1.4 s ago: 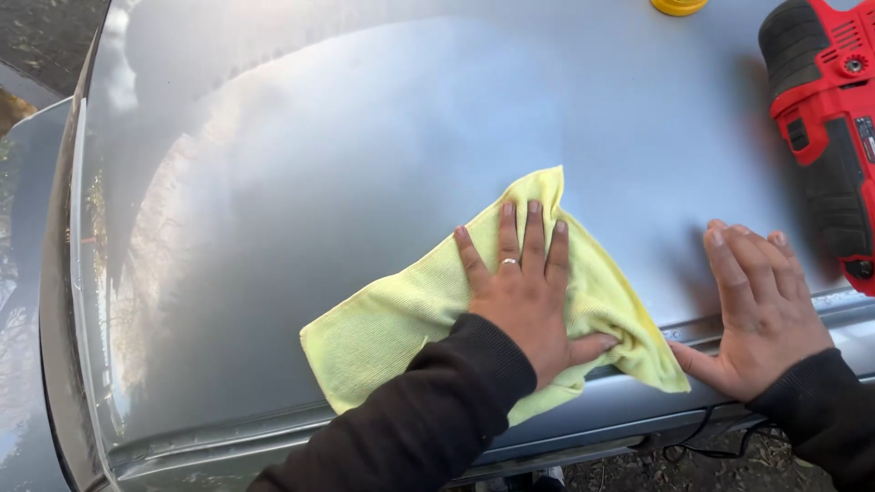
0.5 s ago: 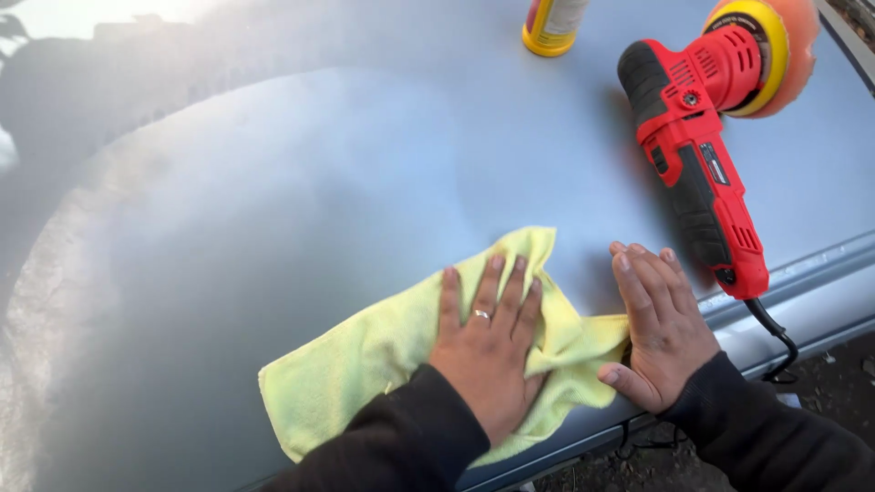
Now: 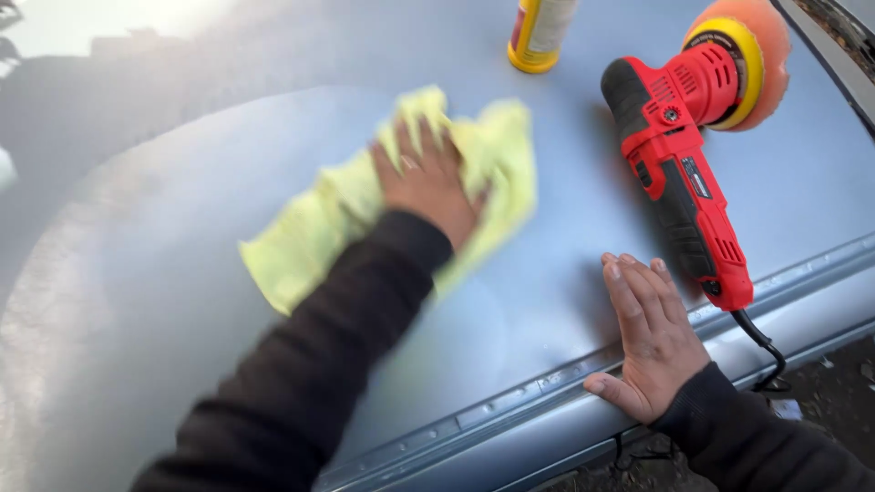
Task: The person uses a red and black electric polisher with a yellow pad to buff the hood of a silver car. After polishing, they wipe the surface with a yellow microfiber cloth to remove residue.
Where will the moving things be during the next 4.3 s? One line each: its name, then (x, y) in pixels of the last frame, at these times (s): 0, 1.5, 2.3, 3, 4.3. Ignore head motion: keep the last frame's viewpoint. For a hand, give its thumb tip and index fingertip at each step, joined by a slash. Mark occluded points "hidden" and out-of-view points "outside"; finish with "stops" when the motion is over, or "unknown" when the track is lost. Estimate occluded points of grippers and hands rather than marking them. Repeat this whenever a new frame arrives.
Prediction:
yellow microfiber cloth: (396, 198) (314, 194) (357, 184) (407, 212) outside
left hand: (485, 184)/(442, 126) (361, 180)/(294, 123) (407, 183)/(355, 117) (479, 217)/(457, 147) (50, 404)/outside
right hand: (585, 382)/(614, 264) (580, 374)/(601, 273) (570, 372)/(598, 271) (568, 380)/(601, 271) (597, 401)/(630, 284)

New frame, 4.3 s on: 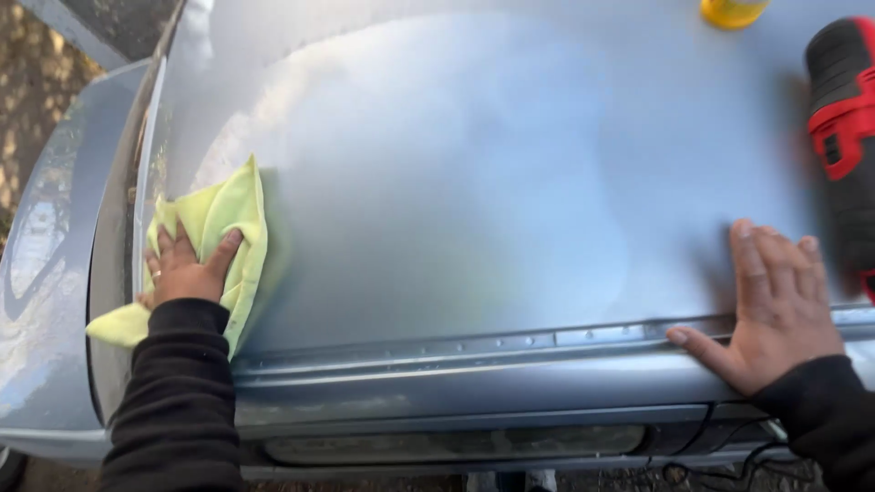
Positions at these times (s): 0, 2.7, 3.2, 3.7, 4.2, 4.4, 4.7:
yellow microfiber cloth: (202, 260) (545, 87) (228, 165) (540, 176) (206, 277) (512, 234) (457, 287)
left hand: (245, 227)/(178, 209) (593, 75)/(612, 29) (250, 148)/(204, 133) (597, 202)/(585, 117) (257, 256)/(204, 241) (583, 271)/(558, 163) (492, 340)/(487, 234)

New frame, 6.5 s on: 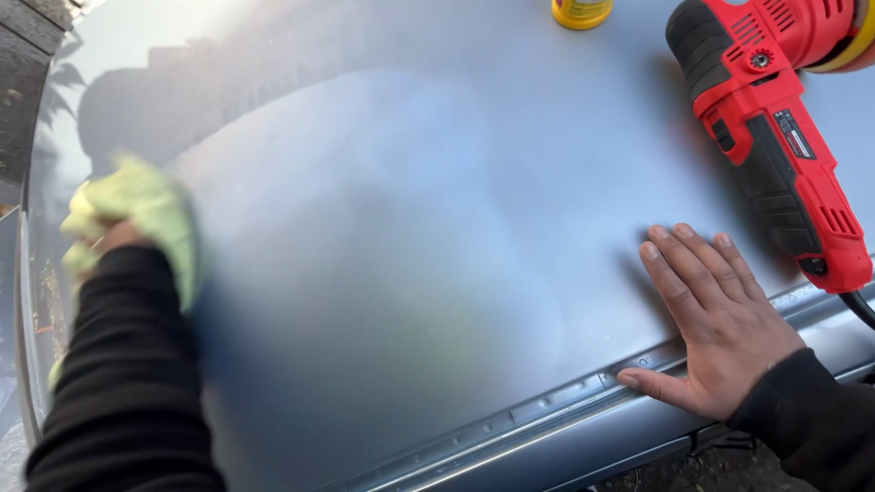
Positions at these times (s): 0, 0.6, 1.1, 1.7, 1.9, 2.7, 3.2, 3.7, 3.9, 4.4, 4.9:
yellow microfiber cloth: (134, 235) (163, 248) (399, 103) (73, 308) (195, 184) (101, 385) outside outside outside outside outside
left hand: (189, 178)/(141, 160) (197, 215)/(147, 194) (450, 82)/(429, 36) (117, 244)/(77, 249) (262, 136)/(224, 111) (140, 334)/(72, 332) outside outside outside outside outside
right hand: (625, 377)/(651, 246) (658, 394)/(683, 261) (639, 383)/(669, 253) (645, 394)/(680, 264) (635, 385)/(672, 254) (672, 429)/(711, 287) outside outside outside outside outside

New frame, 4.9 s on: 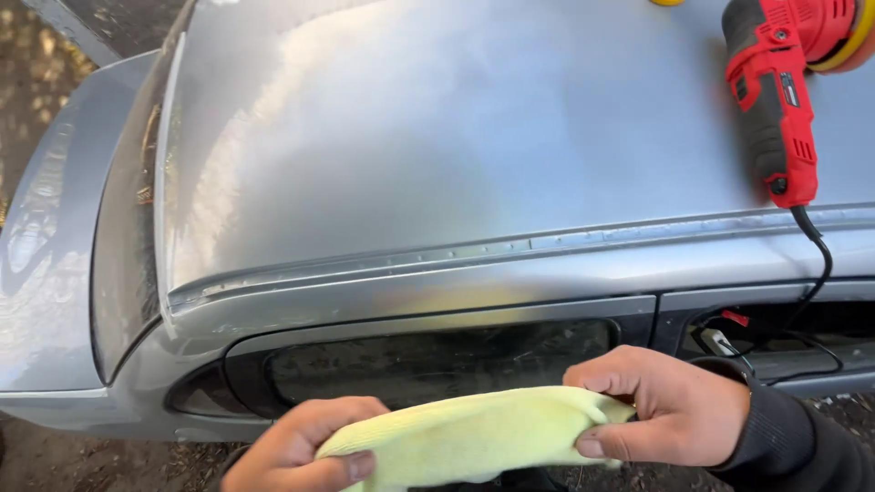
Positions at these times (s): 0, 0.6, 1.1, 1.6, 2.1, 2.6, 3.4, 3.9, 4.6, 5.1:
yellow microfiber cloth: (479, 435) (340, 206) (359, 202) (271, 124) (417, 55) (479, 61) (531, 99) (304, 189) (521, 107) (316, 68)
left hand: (379, 468)/(394, 460) (254, 144)/(200, 93) (413, 196)/(330, 153) (315, 97)/(254, 72) (451, 62)/(419, 11) (514, 59)/(481, 13) (570, 117)/(545, 48) (373, 206)/(331, 137) (585, 137)/(566, 51) (363, 82)/(330, 33)
right hand: (582, 457)/(582, 446) (440, 173)/(449, 152) (646, 194)/(653, 198) unknown

